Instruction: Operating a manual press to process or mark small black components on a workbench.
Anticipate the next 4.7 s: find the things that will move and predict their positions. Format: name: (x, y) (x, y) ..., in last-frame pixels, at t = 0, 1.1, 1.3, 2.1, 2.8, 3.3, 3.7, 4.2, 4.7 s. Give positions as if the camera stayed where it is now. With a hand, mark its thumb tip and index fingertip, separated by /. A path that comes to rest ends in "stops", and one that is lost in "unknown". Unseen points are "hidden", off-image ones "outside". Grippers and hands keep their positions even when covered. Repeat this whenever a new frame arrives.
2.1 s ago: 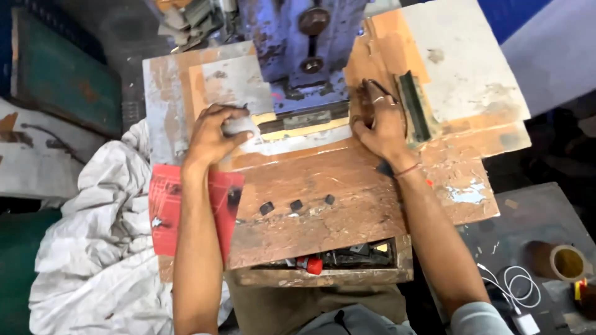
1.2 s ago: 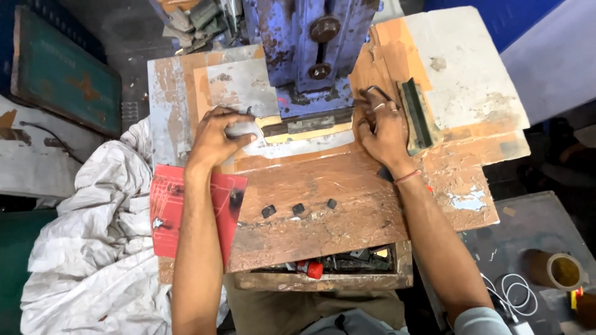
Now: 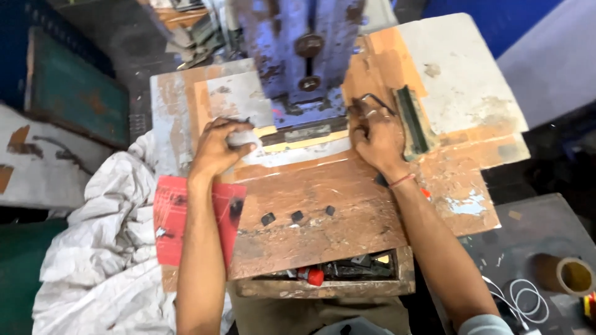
small grey metal block: (241, 138) (240, 139) (241, 138) (242, 139) (240, 140) (242, 142) (240, 141) (227, 133) (223, 128)
left hand: (253, 148)/(249, 126) (253, 148)/(249, 127) (254, 149)/(250, 128) (254, 149)/(252, 128) (253, 150)/(251, 129) (254, 151)/(252, 131) (252, 151)/(248, 129) (238, 133)/(232, 109) (229, 128)/(228, 108)
right hand: (361, 128)/(357, 101) (359, 126)/(356, 98) (359, 127)/(354, 99) (359, 124)/(357, 101) (358, 125)/(358, 100) (360, 126)/(356, 100) (361, 127)/(359, 103) (365, 123)/(367, 96) (375, 118)/(381, 96)

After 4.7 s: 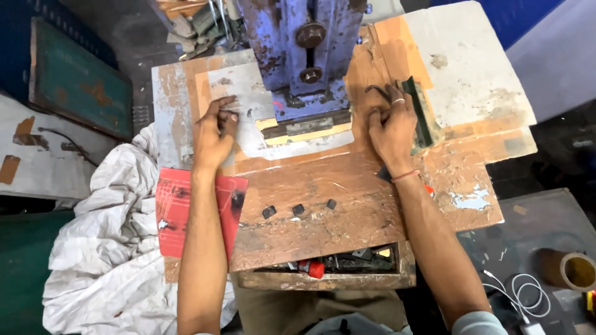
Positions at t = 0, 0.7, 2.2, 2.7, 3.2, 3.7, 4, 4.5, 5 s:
dark L-shaped hex key: (380, 91) (371, 102) (395, 87) (380, 97) (374, 98) (369, 98) (367, 100) hidden hidden
small grey metal block: (225, 117) (224, 114) (213, 113) hidden hidden hidden hidden hidden hidden
left hand: (232, 117)/(231, 97) (231, 113)/(231, 97) (229, 110)/(220, 94) (288, 96)/(290, 87) (292, 107)/(297, 89) (299, 106)/(297, 86) (300, 103)/(301, 82) (299, 95)/(304, 87) (302, 100)/(306, 90)
right hand: (380, 110)/(387, 87) (379, 108)/(378, 94) (396, 95)/(392, 93) (383, 103)/(379, 98) (379, 105)/(377, 101) (377, 103)/(373, 100) (375, 103)/(371, 101) (339, 88)/(341, 62) (345, 100)/(343, 72)

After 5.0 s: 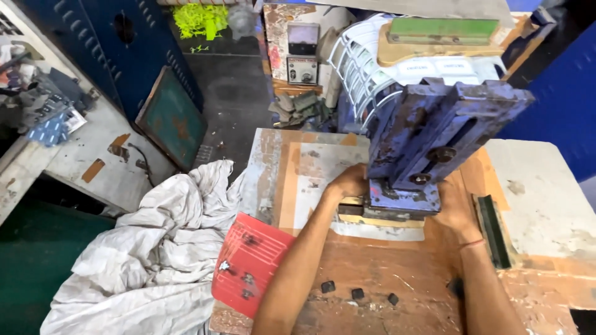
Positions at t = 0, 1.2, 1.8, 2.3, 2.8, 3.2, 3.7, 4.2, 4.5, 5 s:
left hand: (375, 186)/(380, 179) (376, 186)/(381, 171) (375, 186)/(379, 172) (373, 192)/(377, 189) (375, 196)/(373, 196) (376, 196)/(372, 194) (373, 200)/(371, 197) (373, 198)/(371, 197) (370, 191)/(362, 188) (373, 195)/(369, 190)
right hand: (420, 200)/(425, 176) (416, 184)/(419, 185) (418, 205)/(422, 197) (428, 197)/(425, 195) (425, 209)/(430, 199) (428, 214)/(428, 204) (425, 204)/(424, 197) (423, 197)/(428, 195) (424, 207)/(427, 200) (421, 205)/(423, 192)

